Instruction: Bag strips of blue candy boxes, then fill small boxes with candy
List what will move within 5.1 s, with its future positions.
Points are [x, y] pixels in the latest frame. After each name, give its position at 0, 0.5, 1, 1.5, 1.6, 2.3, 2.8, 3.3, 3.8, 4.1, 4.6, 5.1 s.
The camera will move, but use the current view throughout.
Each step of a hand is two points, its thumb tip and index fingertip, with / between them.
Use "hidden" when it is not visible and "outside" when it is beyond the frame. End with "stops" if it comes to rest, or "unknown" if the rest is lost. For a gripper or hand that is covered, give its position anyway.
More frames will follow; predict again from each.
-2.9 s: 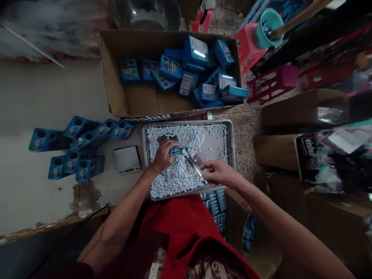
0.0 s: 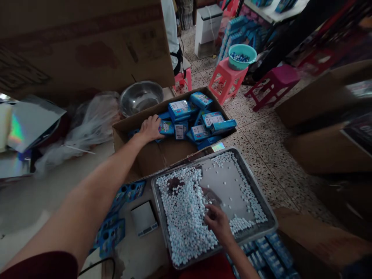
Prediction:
metal candy scoop: [203, 203] [211, 216] [202, 226] [194, 218] [195, 219] [198, 212] [221, 202] [206, 212] [206, 214] [202, 210] [204, 211] [215, 184]
small blue candy box: [166, 127] [156, 173] [183, 201] [187, 196] [188, 193] [191, 196] [178, 202] [194, 196] [182, 195] [179, 199] [180, 196] [185, 186]
left hand: [165, 137]/[162, 123] [163, 194]/[159, 169] [173, 192]/[185, 192] [179, 192]/[193, 188] [179, 190]/[193, 188] [187, 188]/[195, 183] [180, 204]/[175, 196] [196, 202]/[188, 193] [183, 198]/[180, 190] [178, 203]/[180, 193] [179, 200]/[180, 190] [190, 189]/[182, 180]
right hand: [204, 217]/[202, 208] [219, 237]/[211, 224] [217, 251]/[207, 240] [209, 239]/[201, 231] [207, 236]/[200, 229] [212, 223]/[205, 219] [230, 221]/[229, 217] [205, 218]/[205, 214] [218, 236]/[213, 229] [217, 229]/[212, 224] [223, 231]/[217, 225] [222, 200]/[221, 200]

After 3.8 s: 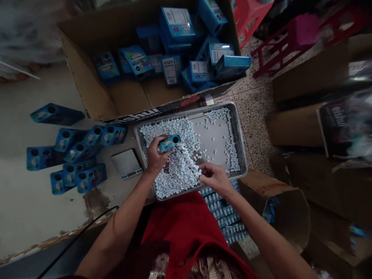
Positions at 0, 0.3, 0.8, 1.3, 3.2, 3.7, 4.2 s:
metal candy scoop: [192, 161] [189, 157] [192, 157] [202, 140] [209, 149] [202, 149] [204, 150]
small blue candy box: [170, 143] [165, 147] [167, 144] [173, 136] [155, 150] outside [39, 182]
left hand: [170, 146]/[167, 139] [164, 151]/[167, 141] [166, 149]/[168, 139] [178, 139]/[170, 131] [159, 154]/[154, 148] [6, 225]/outside [90, 193]/[67, 189]
right hand: [201, 177]/[197, 172] [202, 172]/[197, 168] [208, 172]/[203, 168] [206, 154]/[205, 153] [208, 159]/[211, 158] [200, 160]/[203, 159] [212, 159]/[210, 159]

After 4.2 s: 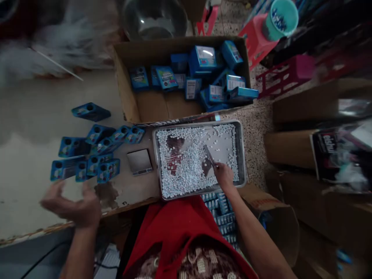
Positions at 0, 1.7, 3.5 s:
metal candy scoop: [209, 157] [245, 157] [218, 155]
metal tray of candy: [199, 159] [202, 157] [206, 162]
left hand: [112, 183]/[97, 176] [161, 180]/[158, 179] [175, 148]/[170, 144]
right hand: [216, 167]/[214, 167] [251, 168]/[248, 172] [217, 167]/[214, 169]

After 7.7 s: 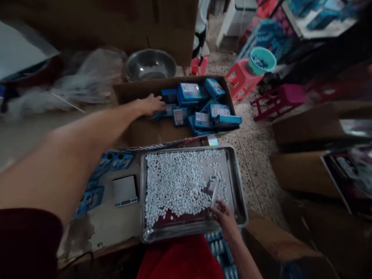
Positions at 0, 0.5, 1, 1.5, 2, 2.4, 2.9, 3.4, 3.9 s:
metal candy scoop: [215, 191] [213, 193] [205, 184] [187, 190] [182, 191] [180, 190] [210, 173] [195, 183] [191, 187]
small blue candy box: [158, 112] [136, 142] [167, 173] [177, 166] [173, 171] [170, 173] [170, 166] [186, 163] [177, 169]
left hand: [156, 113]/[160, 110] [146, 156]/[143, 141] [168, 177]/[163, 168] [180, 172]/[175, 165] [168, 173]/[173, 166] [164, 175]/[173, 168] [173, 171]/[167, 162] [189, 169]/[183, 159] [176, 173]/[178, 164]
right hand: [212, 208]/[214, 203] [217, 208]/[217, 207] [205, 201]/[203, 200] [186, 201]/[184, 200] [187, 210]/[185, 208] [184, 206]/[185, 204] [213, 186]/[212, 186] [194, 190]/[193, 188] [199, 207]/[196, 204]

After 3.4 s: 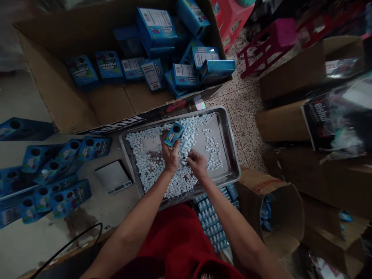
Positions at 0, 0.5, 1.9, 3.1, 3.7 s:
metal candy scoop: [187, 153] [184, 158] [189, 164] [201, 165] [196, 157]
small blue candy box: [173, 134] [164, 143] [183, 142] [159, 155] [76, 209]
left hand: [178, 140]/[169, 131] [164, 148]/[164, 138] [185, 147]/[179, 137] [159, 159]/[156, 151] [79, 213]/[70, 204]
right hand: [188, 160]/[186, 158] [195, 175]/[192, 173] [190, 172]/[190, 170] [213, 177]/[212, 174] [197, 166]/[200, 163]

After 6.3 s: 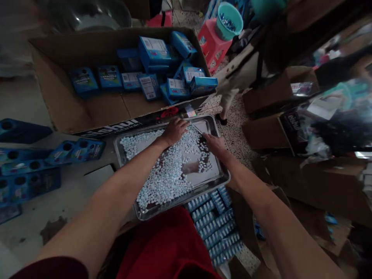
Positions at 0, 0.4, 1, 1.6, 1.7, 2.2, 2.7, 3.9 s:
metal candy scoop: [199, 131] [165, 155] [179, 161] [194, 168] [202, 168] [197, 166] [216, 159] [173, 172]
metal tray of candy: [173, 164] [173, 164] [173, 164] [173, 164] [173, 164] [173, 164] [177, 159] [178, 158]
small blue candy box: [149, 87] [149, 87] [149, 87] [148, 80] [145, 78] [130, 152] [134, 166] [154, 146]
left hand: [187, 132]/[189, 126] [158, 157]/[159, 148] [150, 162]/[149, 154] [148, 90]/[146, 77] [145, 89]/[143, 74] [138, 160]/[141, 150] [130, 169]/[133, 161] [157, 150]/[150, 145]
right hand: [207, 141]/[203, 134] [183, 164]/[176, 156] unknown

